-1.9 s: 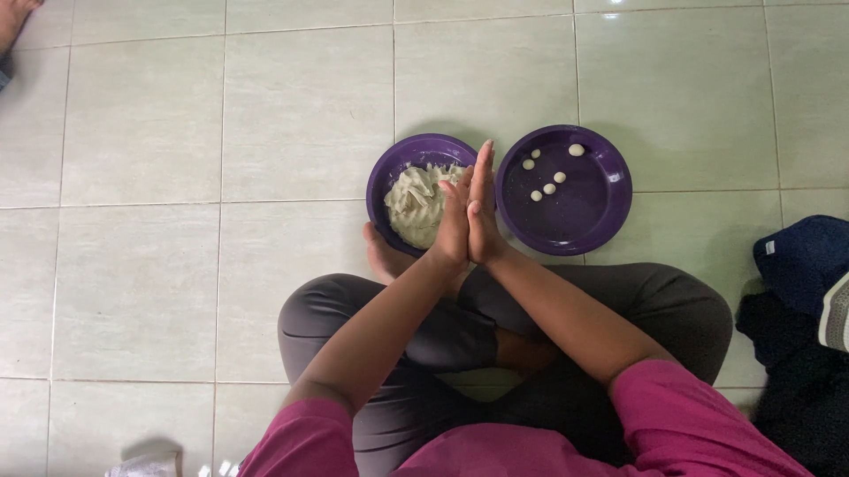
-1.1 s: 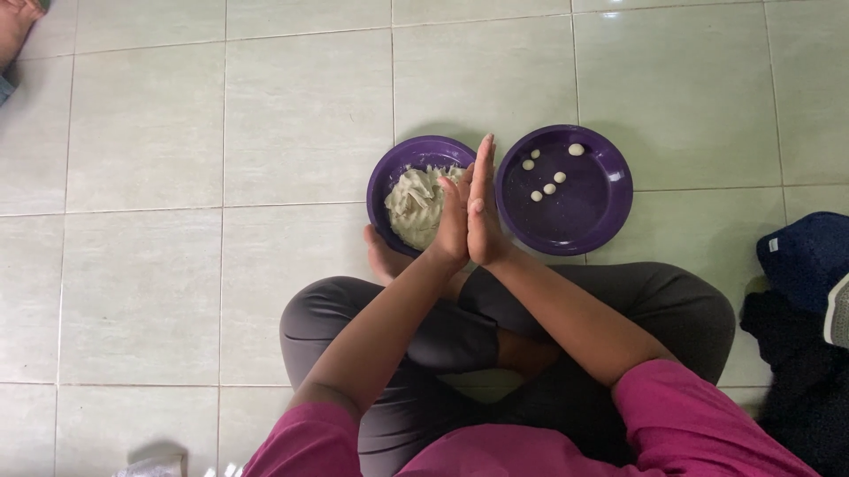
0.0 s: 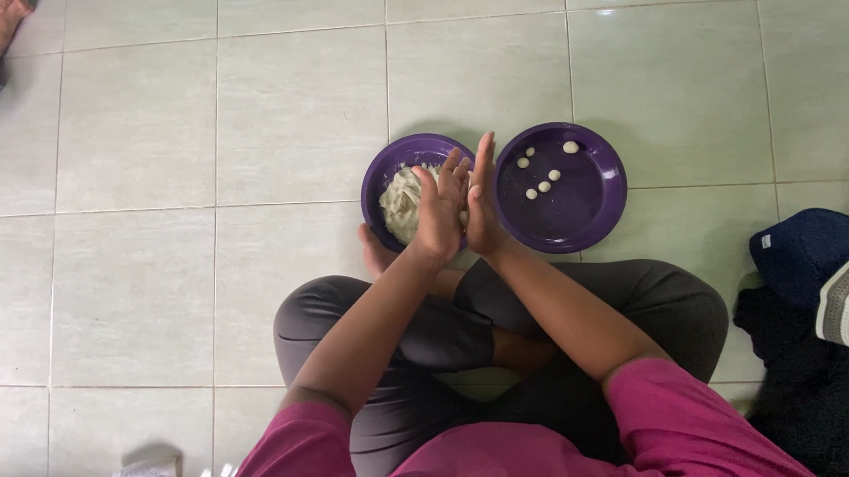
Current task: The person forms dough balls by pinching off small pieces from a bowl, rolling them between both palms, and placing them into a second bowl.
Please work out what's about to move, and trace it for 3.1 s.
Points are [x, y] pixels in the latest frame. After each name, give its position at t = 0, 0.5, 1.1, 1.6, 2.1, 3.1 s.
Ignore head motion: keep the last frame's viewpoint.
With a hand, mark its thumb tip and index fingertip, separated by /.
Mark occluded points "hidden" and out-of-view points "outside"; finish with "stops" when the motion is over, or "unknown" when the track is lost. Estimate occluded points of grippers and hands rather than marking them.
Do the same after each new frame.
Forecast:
left hand: [405, 169]/[455, 147] [426, 171]/[467, 157] [402, 164]/[455, 141] [457, 175]/[452, 147] [418, 170]/[447, 141] [432, 169]/[460, 155]
right hand: [478, 186]/[485, 137] [479, 188]/[482, 137] [477, 189]/[488, 139] [507, 180]/[499, 129] [478, 187]/[485, 144] [485, 178]/[493, 137]

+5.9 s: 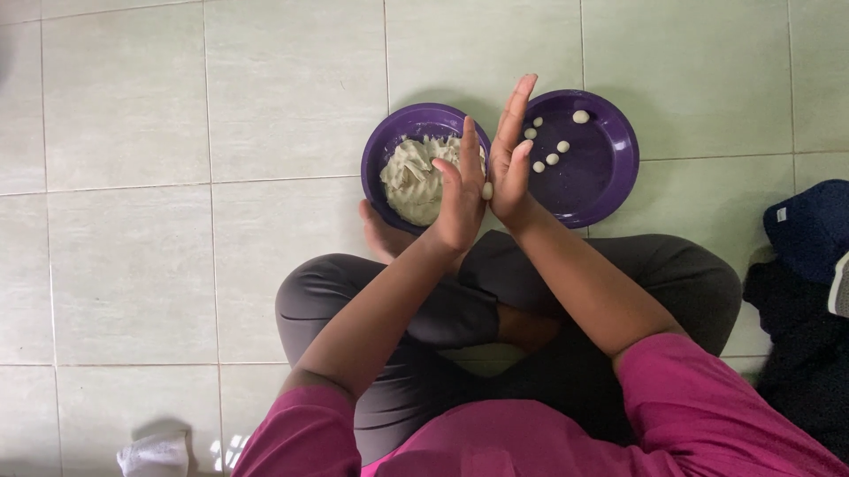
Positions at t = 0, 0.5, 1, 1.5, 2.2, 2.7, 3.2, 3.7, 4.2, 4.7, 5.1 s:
small white dough ball: [487, 191] [459, 196] [479, 193] hidden hidden hidden [473, 197] [467, 197] [478, 196] [464, 199] [459, 196]
left hand: [445, 155]/[489, 128] [411, 141]/[430, 110] [440, 148]/[458, 121] [447, 149]/[460, 120] [436, 142]/[469, 120] [439, 142]/[471, 122] [455, 148]/[466, 120] [438, 146]/[456, 117] [445, 162]/[469, 120] [426, 139]/[449, 114] [413, 137]/[444, 108]
right hand: [523, 144]/[521, 81] [489, 178]/[478, 108] [500, 142]/[502, 90] [499, 152]/[490, 104] [469, 181]/[472, 115] [482, 172]/[488, 107] [485, 172]/[493, 104] [483, 170]/[486, 108] [507, 143]/[501, 97] [493, 167]/[481, 113] [479, 171]/[478, 121]

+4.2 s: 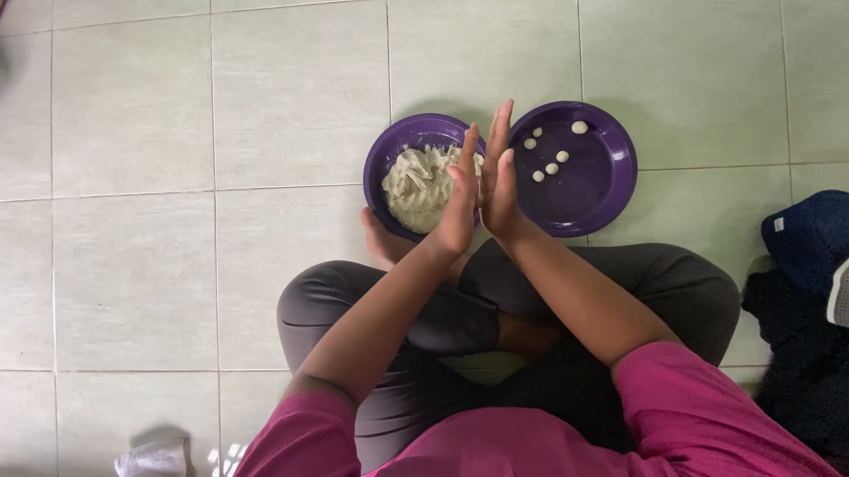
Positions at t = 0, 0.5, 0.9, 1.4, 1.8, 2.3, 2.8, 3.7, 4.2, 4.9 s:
small white dough ball: [479, 200] [464, 203] [460, 200] [456, 205] [489, 197] [461, 207] [455, 202] [459, 202] [462, 202] [469, 203]
left hand: [446, 167]/[469, 125] [427, 144]/[449, 119] [414, 142]/[444, 113] [413, 140]/[439, 115] [439, 164]/[473, 137] [428, 142]/[455, 122] [406, 144]/[444, 117] [439, 155]/[466, 137] [414, 149]/[452, 121] [438, 155]/[467, 141]
right hand: [507, 147]/[501, 103] [494, 171]/[482, 118] [480, 176]/[478, 126] [473, 190]/[474, 130] [528, 141]/[527, 95] [476, 198]/[478, 129] [463, 195]/[470, 135] [481, 175]/[489, 117] [472, 180]/[483, 124] [481, 170]/[489, 114]

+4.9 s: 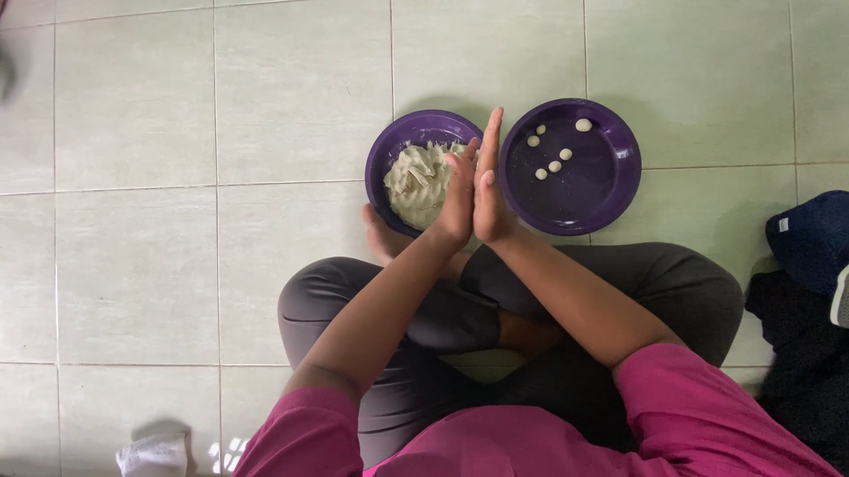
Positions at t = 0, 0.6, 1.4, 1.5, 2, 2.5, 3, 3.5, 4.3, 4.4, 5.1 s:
small white dough ball: [471, 201] [478, 201] [462, 204] [454, 202] [476, 198] [470, 195] [505, 194] [450, 199] [503, 191] [490, 191] [490, 189]
left hand: [441, 152]/[469, 138] [435, 150]/[475, 132] [416, 144]/[462, 125] [405, 139]/[452, 120] [441, 155]/[484, 135] [422, 147]/[466, 117] [481, 184]/[497, 159] [396, 137]/[437, 116] [464, 170]/[495, 152] [447, 161]/[475, 144] [451, 165]/[481, 130]
right hand: [484, 167]/[493, 111] [492, 162]/[499, 109] [487, 179]/[487, 121] [466, 193]/[474, 132] [506, 157]/[504, 101] [495, 165]/[500, 114] [553, 131]/[548, 80] [471, 194]/[464, 141] [551, 134]/[538, 98] [533, 147]/[516, 111] [524, 147]/[509, 109]

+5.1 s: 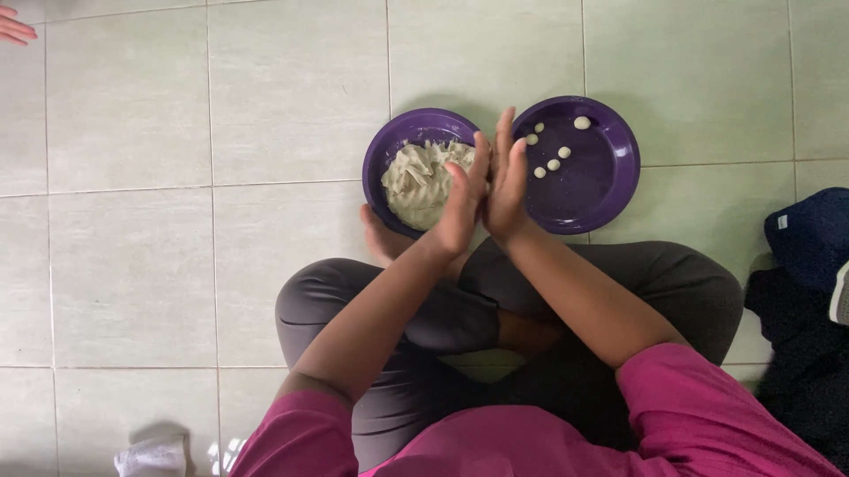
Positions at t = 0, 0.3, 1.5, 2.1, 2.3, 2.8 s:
small white dough ball: [487, 187] [488, 185] [486, 183] [461, 187] hidden hidden
left hand: [447, 163]/[478, 128] [449, 159]/[476, 130] [449, 152]/[482, 139] [425, 136]/[463, 122] [446, 133]/[466, 119] [450, 143]/[470, 126]
right hand: [522, 144]/[506, 107] [538, 135]/[516, 96] [533, 133]/[514, 92] [460, 174]/[463, 122] [465, 175]/[469, 123] [489, 167]/[495, 117]

